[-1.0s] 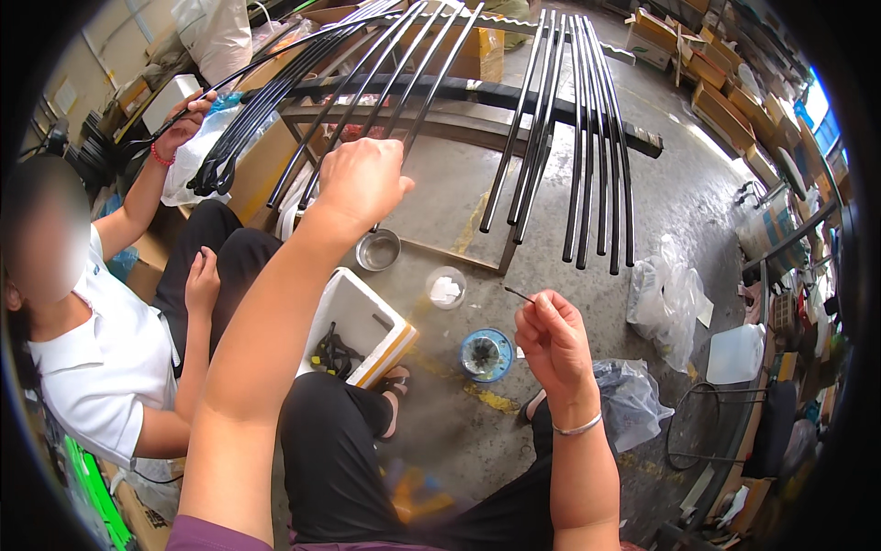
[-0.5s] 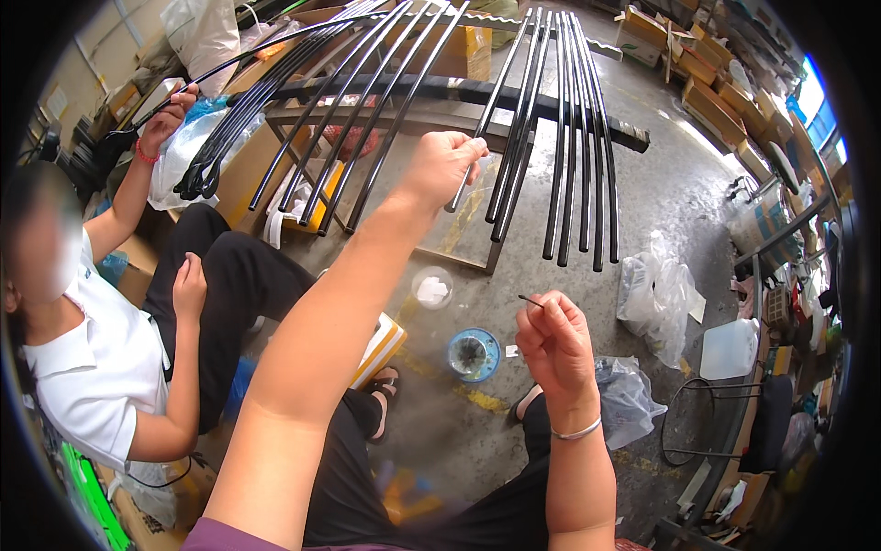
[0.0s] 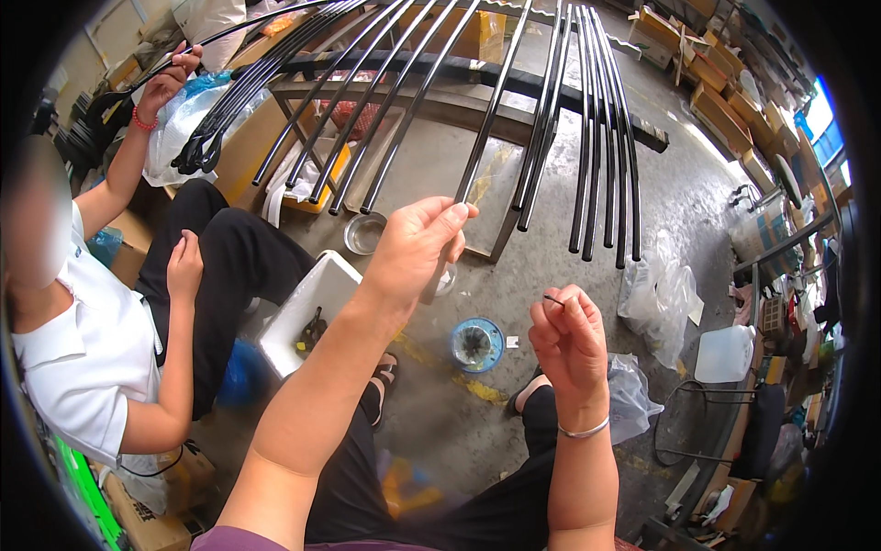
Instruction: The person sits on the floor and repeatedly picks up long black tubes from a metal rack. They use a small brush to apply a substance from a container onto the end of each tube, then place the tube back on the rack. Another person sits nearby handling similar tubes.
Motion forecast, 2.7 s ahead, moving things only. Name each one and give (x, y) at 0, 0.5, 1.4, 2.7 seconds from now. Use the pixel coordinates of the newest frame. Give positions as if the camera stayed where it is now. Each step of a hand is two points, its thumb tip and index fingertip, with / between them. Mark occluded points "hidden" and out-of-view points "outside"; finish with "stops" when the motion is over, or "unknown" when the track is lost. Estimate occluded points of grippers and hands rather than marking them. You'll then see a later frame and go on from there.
long black tube: (485, 132) (492, 178) stops
small thin brush: (553, 300) (496, 326) (489, 328) (482, 322)
left hand: (467, 206)/(477, 214) (488, 238)/(490, 232) (478, 232)/(493, 231) (473, 222)/(493, 229)
right hand: (574, 297)/(563, 313) (525, 318)/(521, 333) (518, 320)/(515, 334) (511, 316)/(509, 327)

